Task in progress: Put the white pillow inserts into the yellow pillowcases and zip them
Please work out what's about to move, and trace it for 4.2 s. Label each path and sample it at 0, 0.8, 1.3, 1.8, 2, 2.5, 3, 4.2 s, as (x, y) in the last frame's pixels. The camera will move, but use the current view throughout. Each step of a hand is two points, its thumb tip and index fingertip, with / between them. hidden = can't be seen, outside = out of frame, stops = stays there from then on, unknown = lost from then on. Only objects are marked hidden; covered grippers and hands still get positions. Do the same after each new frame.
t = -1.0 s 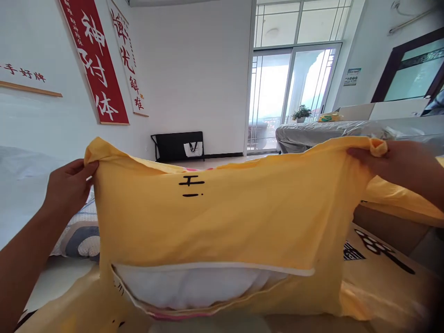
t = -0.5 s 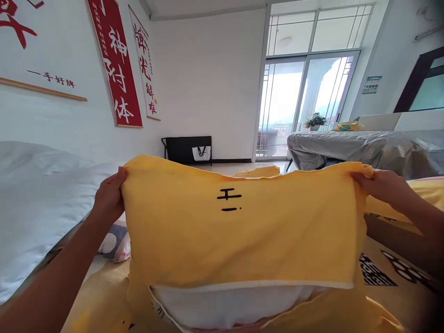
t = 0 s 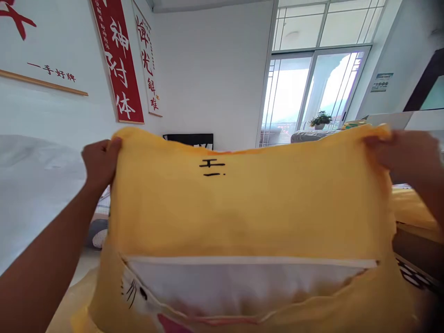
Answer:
yellow rabbit-print pillowcase: (246, 227) (239, 255) (231, 241) (227, 251) (228, 255) (222, 229) (220, 249) (216, 228)
white pillow insert: (243, 287) (231, 227) hidden hidden hidden hidden hidden (216, 209)
left hand: (119, 142)/(113, 157) (187, 224)/(173, 235) (173, 183)/(163, 191) (181, 205)/(175, 211) (186, 217)/(178, 225) (167, 177)/(156, 187) (178, 217)/(169, 231) (248, 223)/(246, 215)

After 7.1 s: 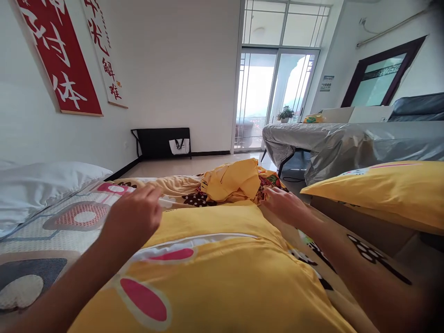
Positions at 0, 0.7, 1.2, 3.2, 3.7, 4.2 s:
yellow rabbit-print pillowcase: (208, 273) (196, 247) (209, 254) (207, 236) (206, 230) (207, 230)
white pillow insert: (182, 245) (182, 245) (182, 245) hidden (170, 263) hidden
left hand: (155, 204)/(159, 202) (242, 234)/(237, 223) (238, 227)/(247, 224) unknown
right hand: (262, 200)/(263, 195) (252, 210)/(249, 212) (240, 239)/(232, 234) (261, 222)/(253, 218) (264, 218)/(255, 212) (263, 221)/(251, 205)

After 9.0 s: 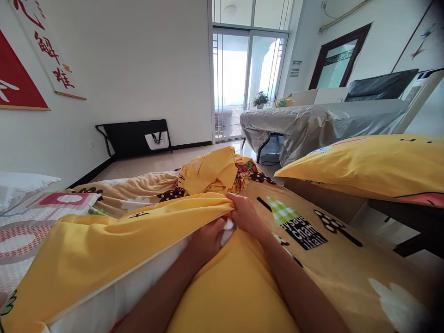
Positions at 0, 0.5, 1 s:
left hand: (224, 228)/(231, 223) (229, 225)/(230, 218) (222, 220)/(224, 208)

